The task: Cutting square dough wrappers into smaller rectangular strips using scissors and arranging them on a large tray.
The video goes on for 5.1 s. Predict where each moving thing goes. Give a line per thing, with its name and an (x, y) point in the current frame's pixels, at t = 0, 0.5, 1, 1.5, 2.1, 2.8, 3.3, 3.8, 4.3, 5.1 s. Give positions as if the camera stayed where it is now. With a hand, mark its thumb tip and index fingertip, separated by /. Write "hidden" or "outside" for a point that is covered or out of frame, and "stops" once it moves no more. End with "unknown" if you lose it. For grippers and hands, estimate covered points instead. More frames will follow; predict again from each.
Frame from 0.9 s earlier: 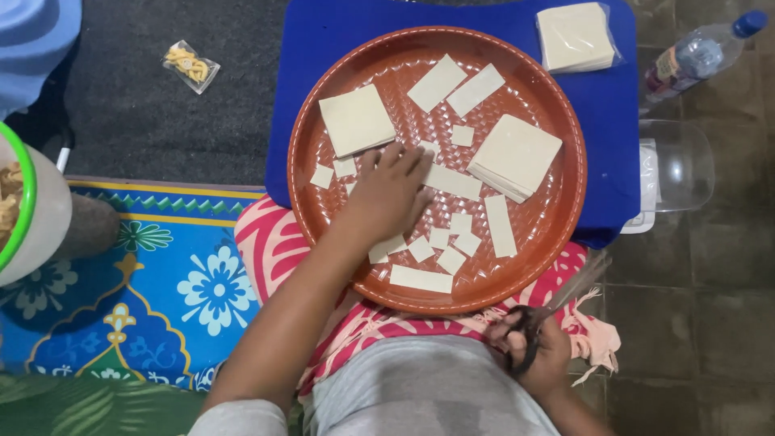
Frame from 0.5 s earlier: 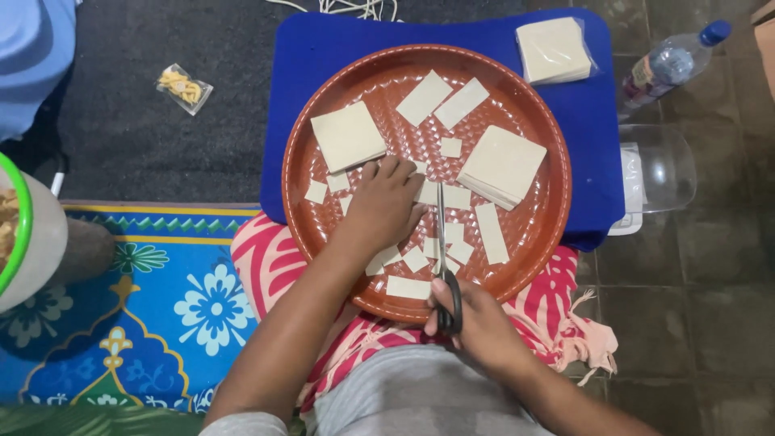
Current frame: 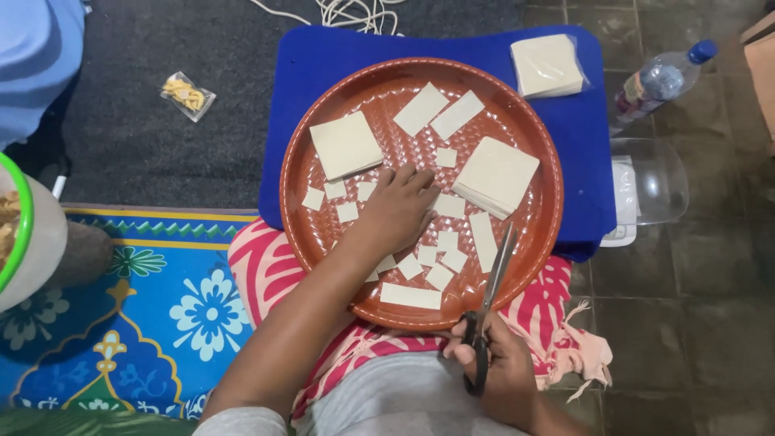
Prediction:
black-handled scissors: (486, 312) (504, 325) (511, 330) (491, 317) (483, 314) (504, 322) (499, 323) (493, 323) stops
rectangular dough strip: (440, 203) (440, 203) (445, 204) (443, 213) (430, 212) (440, 233) (446, 254) (444, 260) stops
left hand: (432, 212)/(433, 189) (430, 207)/(431, 193) (440, 211)/(439, 197) (436, 217)/(440, 205) (420, 222)/(431, 202) (431, 236)/(443, 226) (442, 252)/(458, 246) (441, 258)/(458, 249) (436, 269)/(457, 253) (434, 271)/(455, 254)
right hand: (455, 348)/(456, 330) (476, 359)/(468, 340) (485, 362)/(475, 342) (463, 353)/(463, 342) (475, 363)/(481, 348) (509, 376)/(519, 360) (502, 378)/(520, 360) (497, 379)/(519, 363) (492, 384)/(518, 367) (489, 381)/(521, 369)

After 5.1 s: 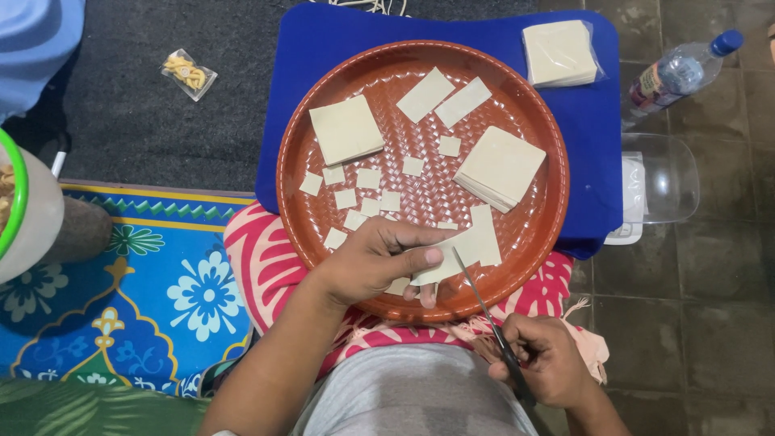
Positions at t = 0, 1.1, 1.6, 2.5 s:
black-handled scissors: (489, 319) (494, 318) (494, 297) (492, 308)
rectangular dough strip: (444, 256) (446, 257) (441, 228) (428, 211)
left hand: (436, 260)/(458, 243) (444, 259)/(466, 244) (427, 199)/(452, 228) (422, 201)/(436, 194)
right hand: (485, 373)/(518, 362) (493, 369)/(519, 358) (492, 334)/(510, 335) (491, 338)/(512, 344)

